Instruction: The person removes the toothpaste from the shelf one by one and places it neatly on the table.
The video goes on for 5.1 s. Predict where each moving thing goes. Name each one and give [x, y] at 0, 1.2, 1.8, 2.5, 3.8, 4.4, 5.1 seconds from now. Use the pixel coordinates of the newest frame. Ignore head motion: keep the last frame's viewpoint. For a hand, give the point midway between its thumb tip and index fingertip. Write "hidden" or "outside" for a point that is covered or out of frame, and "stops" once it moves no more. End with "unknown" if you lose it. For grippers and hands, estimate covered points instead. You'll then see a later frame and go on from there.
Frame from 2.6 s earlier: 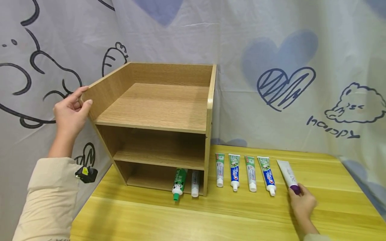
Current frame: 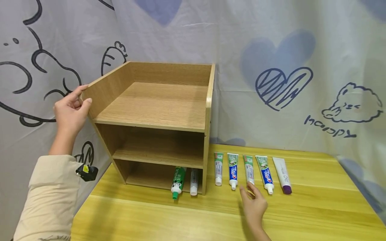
white and green toothpaste tube with white cap: [194, 179] [194, 179] [194, 179] [194, 179] [196, 184] [198, 187] [198, 188]
right hand: [240, 181] [202, 190] [193, 189] [190, 187] [195, 190] [198, 193] [201, 193]

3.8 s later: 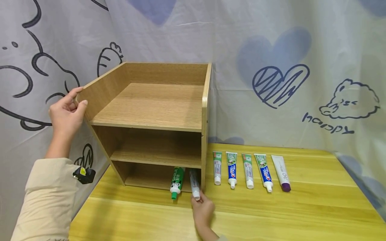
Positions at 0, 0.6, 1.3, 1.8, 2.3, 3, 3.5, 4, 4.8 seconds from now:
white and green toothpaste tube with white cap: [195, 183] [196, 187] [197, 188] [199, 192] [203, 194] [209, 194] [212, 196] [218, 194] [242, 190]
right hand: [194, 190] [197, 192] [200, 193] [203, 195] [212, 198] [225, 196] [229, 195] [237, 192] [260, 191]

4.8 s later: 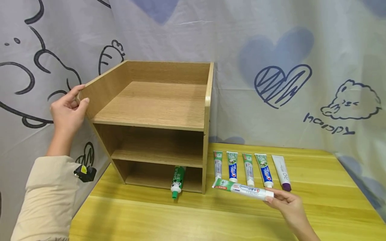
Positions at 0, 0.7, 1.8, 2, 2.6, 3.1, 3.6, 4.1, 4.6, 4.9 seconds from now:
white and green toothpaste tube with white cap: [244, 189] [268, 180] [304, 170] [311, 169] [319, 164] [312, 168] [307, 170] [303, 171] [301, 174] [300, 173]
right hand: [262, 190] [287, 186] [320, 181] [324, 179] [329, 173] [318, 174] [309, 173] [303, 175] [301, 181] [300, 182]

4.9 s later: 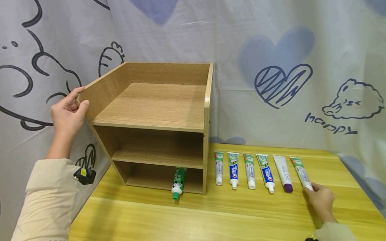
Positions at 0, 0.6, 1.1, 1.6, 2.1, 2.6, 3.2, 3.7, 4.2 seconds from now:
right hand: [302, 183] [310, 178] [301, 176] [285, 178] [271, 183] [261, 185] [248, 186] [230, 189] [215, 191]

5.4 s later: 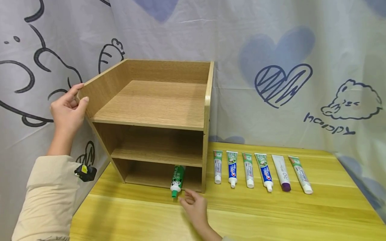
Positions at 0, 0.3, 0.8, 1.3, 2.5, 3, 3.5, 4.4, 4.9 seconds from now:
green and yellow Darlie toothpaste tube: [178, 176] [178, 176] [178, 176] [178, 176] [183, 179] [185, 180] [187, 182] [189, 184] [190, 186]
right hand: [181, 190] [177, 189] [176, 188] [175, 186] [186, 188] [190, 189] [193, 192] [202, 196] [203, 198]

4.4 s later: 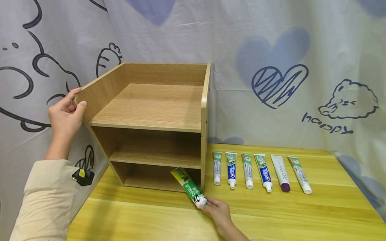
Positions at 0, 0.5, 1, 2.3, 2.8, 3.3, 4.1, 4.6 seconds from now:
green and yellow Darlie toothpaste tube: [188, 186] [189, 188] [191, 190] [200, 207] [207, 207] [218, 207] [241, 207] [251, 204]
right hand: [202, 198] [202, 200] [207, 198] [222, 202] [231, 202] [243, 202] [265, 205] [275, 206]

